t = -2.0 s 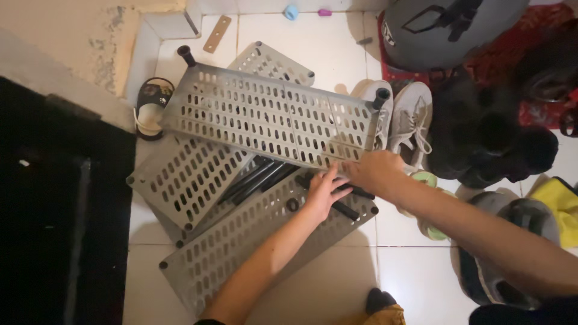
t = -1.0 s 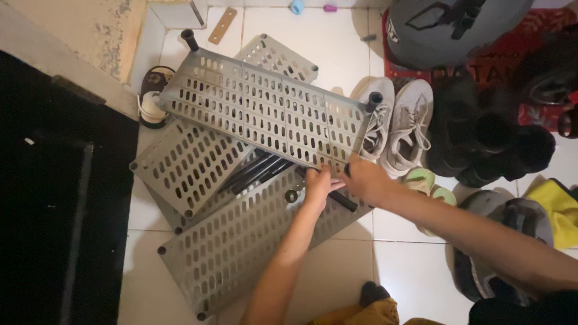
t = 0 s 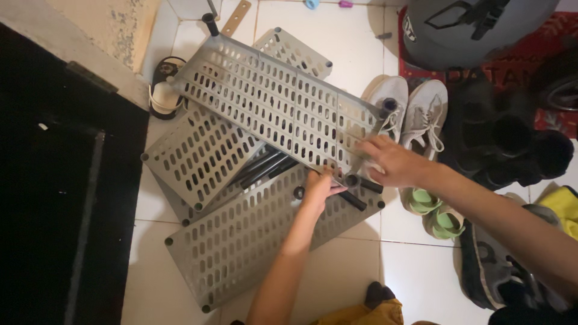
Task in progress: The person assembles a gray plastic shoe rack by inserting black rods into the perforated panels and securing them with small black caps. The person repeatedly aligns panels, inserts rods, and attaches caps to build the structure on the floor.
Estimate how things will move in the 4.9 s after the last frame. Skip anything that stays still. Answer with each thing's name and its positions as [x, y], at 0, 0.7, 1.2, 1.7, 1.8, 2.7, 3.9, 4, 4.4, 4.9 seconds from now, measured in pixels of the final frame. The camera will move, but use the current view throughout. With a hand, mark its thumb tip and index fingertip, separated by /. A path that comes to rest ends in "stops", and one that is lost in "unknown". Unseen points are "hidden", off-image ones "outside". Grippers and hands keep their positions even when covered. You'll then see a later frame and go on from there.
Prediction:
gray perforated shelf panel: [280, 107] [324, 95] [335, 86] [347, 79] [346, 76] [309, 59] [302, 67] [302, 68] [304, 68] [296, 71]
short black connector cap: [352, 181] [327, 175] [292, 119] [301, 115] [298, 117] [306, 169] [310, 175] stops
short black connector cap: [388, 107] [421, 128] [421, 111] [438, 81] [437, 77] [359, 107] [355, 116] [356, 116] [360, 113] [355, 122]
short black connector cap: [210, 23] outside [344, 18] outside outside outside outside hidden hidden hidden
left hand: [330, 168]/[333, 164] [321, 159]/[324, 153] [266, 116]/[256, 97] [297, 130]/[303, 124] [300, 130]/[301, 130] [307, 155]/[299, 172] [306, 164]/[304, 178] [312, 175]/[303, 167] [306, 179]/[302, 173] [309, 171]/[315, 183]
right hand: [366, 172]/[357, 150] [372, 185]/[360, 179] [352, 157]/[322, 134] [340, 155]/[342, 140] [340, 156]/[345, 142] [338, 166]/[330, 163] [340, 169]/[332, 165] stops

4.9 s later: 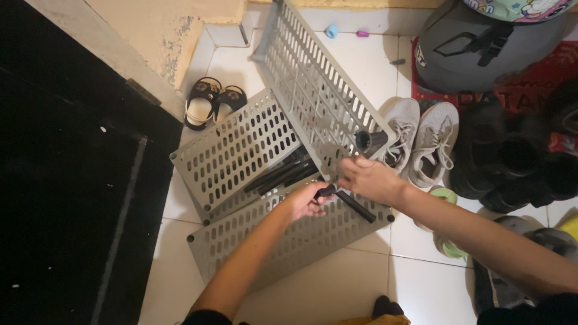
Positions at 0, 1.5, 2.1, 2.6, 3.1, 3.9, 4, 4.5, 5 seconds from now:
gray perforated shelf panel: [316, 92] [317, 88] [309, 82] [292, 69] [283, 85] [275, 85] [269, 86] [258, 93] [279, 81]
short black connector cap: [369, 140] [360, 152] [349, 161] [337, 166] [340, 171] [346, 180] [343, 179] [339, 184] [346, 172]
short black connector cap: hidden hidden hidden hidden [216, 2] [204, 12] [196, 16] [178, 38] [203, 1]
left hand: [325, 185]/[331, 197] [337, 194]/[327, 186] [336, 175]/[335, 151] [340, 172]/[326, 164] [340, 174]/[334, 180] [353, 188]/[331, 182] [350, 183]/[332, 182] [346, 181]/[344, 199] [337, 169]/[329, 171]
right hand: [357, 183]/[349, 178] [350, 123]/[353, 112] [339, 132]/[341, 110] [330, 138]/[330, 110] [329, 147]/[324, 118] [327, 152]/[313, 108] [327, 151]/[311, 109] [323, 157]/[300, 115] [333, 142]/[314, 100]

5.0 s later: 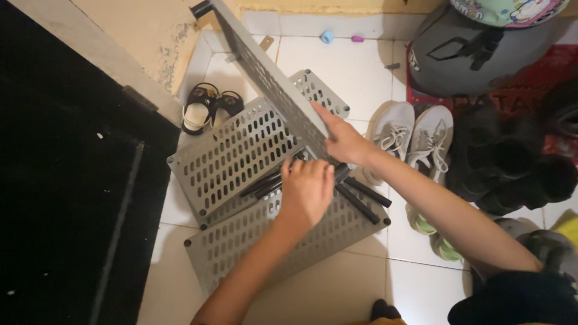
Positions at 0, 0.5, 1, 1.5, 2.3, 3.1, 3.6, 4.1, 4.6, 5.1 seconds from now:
gray perforated shelf panel: [275, 85] [270, 85] [271, 87] [270, 82] [264, 87] [281, 82] [269, 84] [306, 84] [305, 92] [296, 103]
short black connector cap: hidden hidden hidden hidden hidden hidden hidden [329, 181] [317, 187] [313, 208]
short black connector cap: [340, 172] [335, 175] [331, 178] [334, 178] [332, 181] [345, 168] [340, 179] hidden hidden hidden
short black connector cap: [201, 9] [202, 11] [204, 15] [204, 8] [190, 30] [213, 9] [193, 19] hidden hidden hidden
left hand: [331, 170]/[324, 172] [323, 179]/[324, 171] [334, 194]/[336, 191] [334, 173]/[330, 176] [334, 166]/[337, 190] [345, 178]/[327, 166] [335, 175]/[337, 192] [317, 184]/[312, 189] [293, 191]/[280, 186] [285, 167]/[291, 162]
right hand: [329, 144]/[310, 103] [324, 146]/[308, 105] [324, 151]/[308, 111] [323, 145]/[308, 103] [323, 149]/[302, 108] [332, 139]/[312, 100] [327, 146]/[307, 106] [357, 128]/[340, 90] [353, 128]/[340, 92] [371, 139]/[351, 103]

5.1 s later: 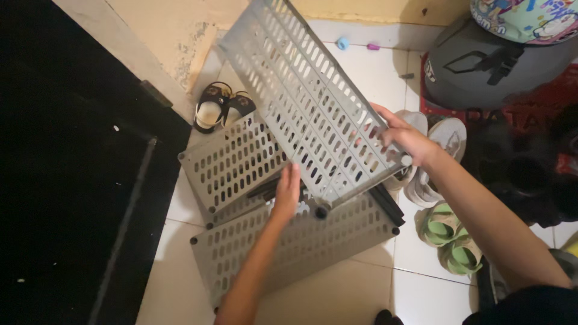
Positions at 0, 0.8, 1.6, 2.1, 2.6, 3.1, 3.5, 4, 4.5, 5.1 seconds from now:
gray perforated shelf panel: [312, 104] [301, 123] [334, 106] [364, 100] [372, 97] [381, 97] [381, 94] [379, 91] [381, 91] [376, 91]
short black connector cap: [322, 211] [348, 213] [343, 216] [345, 213] [349, 203] [351, 204] [348, 202] [344, 200] stops
short black connector cap: hidden [286, 43] [347, 62] [394, 66] [397, 65] [405, 69] [404, 67] [402, 66] [406, 68] [400, 65]
left hand: [296, 168]/[301, 163] [298, 154]/[292, 148] [343, 138]/[325, 137] [349, 142]/[338, 116] [364, 149]/[345, 124] [365, 155]/[367, 126] [363, 153]/[367, 123] [351, 166]/[364, 122] [351, 166]/[362, 123] [350, 164]/[360, 119]
right hand: [386, 145]/[367, 108] [343, 178]/[350, 204] [339, 218]/[348, 228] [333, 209]/[346, 219] [344, 207]/[350, 213] [345, 215]/[345, 207] [342, 208]/[343, 191] [345, 211]/[344, 196] [346, 202]/[337, 209] [344, 208]/[345, 190]

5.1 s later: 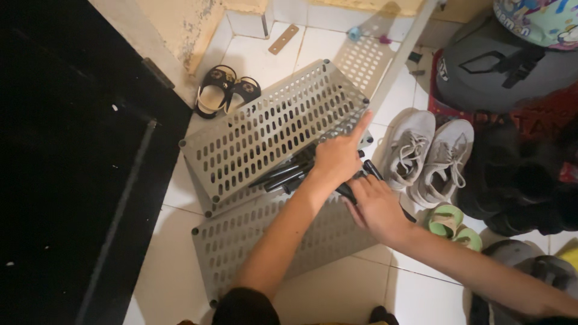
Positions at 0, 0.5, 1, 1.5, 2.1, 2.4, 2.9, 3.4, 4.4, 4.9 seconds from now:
gray perforated shelf panel: [387, 83] [379, 78] [394, 85] [391, 85] [383, 82] [386, 83] [347, 105] [335, 106] [461, 109] [406, 167]
short black connector cap: [347, 192] [343, 185] [345, 192] [345, 190] [344, 187] [348, 197] [361, 218] [325, 213] stops
short black connector cap: [415, 57] [407, 51] [414, 57] [421, 62] [409, 56] [405, 50] [398, 39] [438, 23] [346, 0] [285, 100]
left hand: [354, 156]/[368, 111] [355, 149]/[364, 105] [360, 159]/[378, 113] [355, 152]/[371, 109] [359, 154]/[371, 107] [354, 151]/[370, 106] [307, 154]/[315, 114] [265, 165]/[277, 120] [278, 151]/[283, 133] [297, 105]/[270, 89]
right hand: [347, 201]/[349, 183] [342, 197]/[351, 182] [343, 205]/[349, 203] [341, 196]/[343, 188] [347, 194]/[357, 186] [349, 207]/[360, 214] [360, 225]/[366, 233] [374, 182]/[370, 168] [461, 68]/[460, 40] [390, 145]/[384, 126]

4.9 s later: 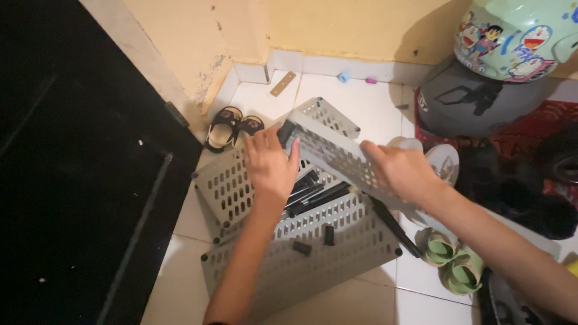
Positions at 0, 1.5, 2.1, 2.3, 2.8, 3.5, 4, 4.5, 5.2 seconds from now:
gray perforated shelf panel: [393, 185] [418, 214] [418, 215] [413, 209] [391, 168] [298, 131] [297, 125] [328, 130] [337, 118]
short black connector cap: [286, 134] [292, 161] [288, 165] [286, 163] [245, 179] [321, 207] [333, 189] [350, 202] [368, 220]
left hand: [297, 137]/[274, 126] [301, 160]/[289, 168] [296, 165]/[288, 181] [295, 162]/[289, 180] [244, 163]/[248, 184] [312, 202]/[280, 160] [318, 183]/[309, 149] [348, 175]/[343, 181] [373, 197]/[359, 197]
right hand: [377, 167]/[370, 151] [316, 159]/[311, 149] [309, 164]/[307, 149] [313, 175]/[320, 153] [329, 163]/[316, 155] [306, 156]/[295, 152] [323, 165]/[334, 192] [347, 207]/[349, 205] [369, 239]/[385, 231]

